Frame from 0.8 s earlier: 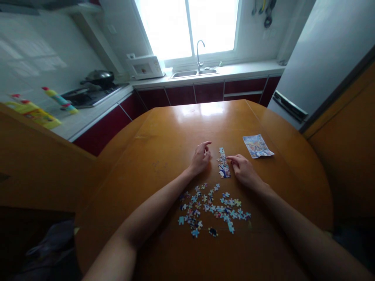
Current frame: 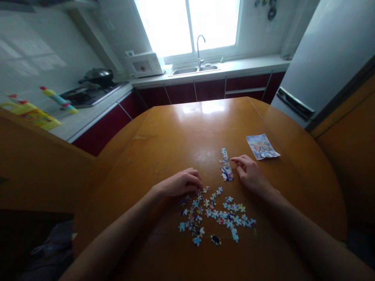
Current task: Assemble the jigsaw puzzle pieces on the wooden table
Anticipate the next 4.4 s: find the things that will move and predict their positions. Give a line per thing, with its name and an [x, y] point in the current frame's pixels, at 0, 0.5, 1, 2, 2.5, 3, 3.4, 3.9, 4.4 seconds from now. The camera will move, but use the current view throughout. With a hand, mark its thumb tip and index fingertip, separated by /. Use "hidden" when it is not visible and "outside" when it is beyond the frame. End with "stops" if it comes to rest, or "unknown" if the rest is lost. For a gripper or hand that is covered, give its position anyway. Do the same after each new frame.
small multicolored jigsaw piece: [199, 192] [199, 192] [200, 190] [218, 164] [222, 165] stops
left hand: [200, 190]/[202, 192] [196, 194]/[197, 189] [197, 190]/[197, 189] [218, 166]/[218, 166] [222, 165]/[221, 165] [219, 165]/[224, 166] [213, 161]/[222, 162] stops
right hand: [237, 165]/[230, 162] [237, 167]/[231, 163] [235, 167]/[231, 164] [235, 165]/[229, 164] [233, 165]/[228, 165] [235, 166]/[227, 165] [235, 165]/[229, 165] [235, 178]/[236, 180] [234, 179]/[236, 181]

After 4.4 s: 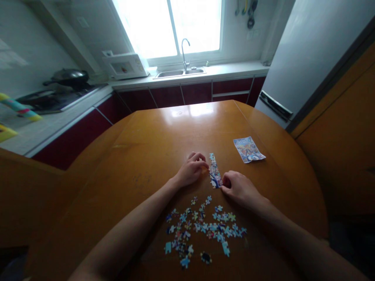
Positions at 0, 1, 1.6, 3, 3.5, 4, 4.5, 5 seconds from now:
left hand: [199, 167]/[209, 169] [201, 167]/[209, 170] [201, 169]/[213, 171] [197, 169]/[210, 170] [199, 168]/[209, 169] [196, 164]/[204, 161] stops

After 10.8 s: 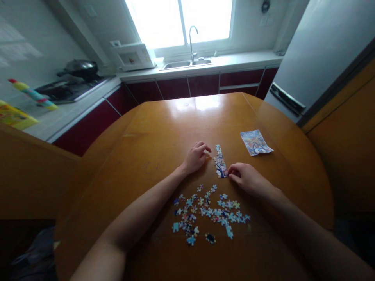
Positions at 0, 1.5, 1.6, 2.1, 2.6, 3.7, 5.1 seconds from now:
left hand: [202, 154]/[211, 153] [195, 178]/[200, 178] [192, 180]/[197, 179] [188, 178]/[194, 178] stops
right hand: [230, 176]/[228, 178] [221, 182]/[218, 185] [217, 189]/[213, 194] [211, 198]/[207, 203] [211, 197]/[207, 200] [218, 188]/[217, 192] [221, 188]/[220, 193]

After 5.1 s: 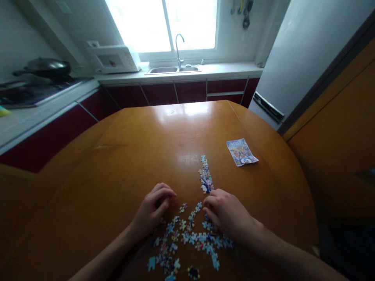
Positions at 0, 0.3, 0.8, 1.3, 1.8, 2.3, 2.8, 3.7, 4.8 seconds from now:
left hand: [168, 197]/[174, 199] [168, 198]/[174, 199] [168, 199]/[175, 199] [168, 198]/[173, 199] [172, 229]/[174, 230] [171, 229]/[174, 226] [170, 211]/[173, 211] [170, 205]/[171, 209] [159, 220]/[163, 221]
right hand: [206, 208]/[206, 214] [209, 202]/[208, 207] [213, 188]/[211, 192] [217, 183]/[215, 185] [218, 182]/[216, 183] [217, 182]/[215, 183] [217, 182]/[215, 184] [214, 186]/[212, 186] [213, 186]/[212, 187]

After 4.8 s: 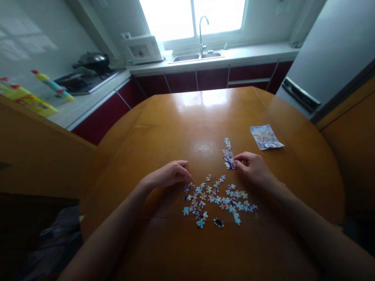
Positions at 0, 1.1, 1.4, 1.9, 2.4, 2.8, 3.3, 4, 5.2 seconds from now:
pale patterned jigsaw piece: [209, 178] [209, 178] [209, 178] [205, 177] [206, 178] [206, 178] [205, 175] [206, 175] [202, 172]
blue and purple jigsaw piece: [191, 185] [191, 185] [192, 177] hidden hidden hidden hidden hidden hidden
left hand: [190, 181]/[192, 183] [189, 190]/[187, 189] [194, 177]/[198, 178] [205, 178]/[204, 177] [204, 176]/[204, 176] [204, 178]/[206, 177] [204, 179]/[203, 177] [203, 176]/[204, 174] [200, 174]/[201, 173]

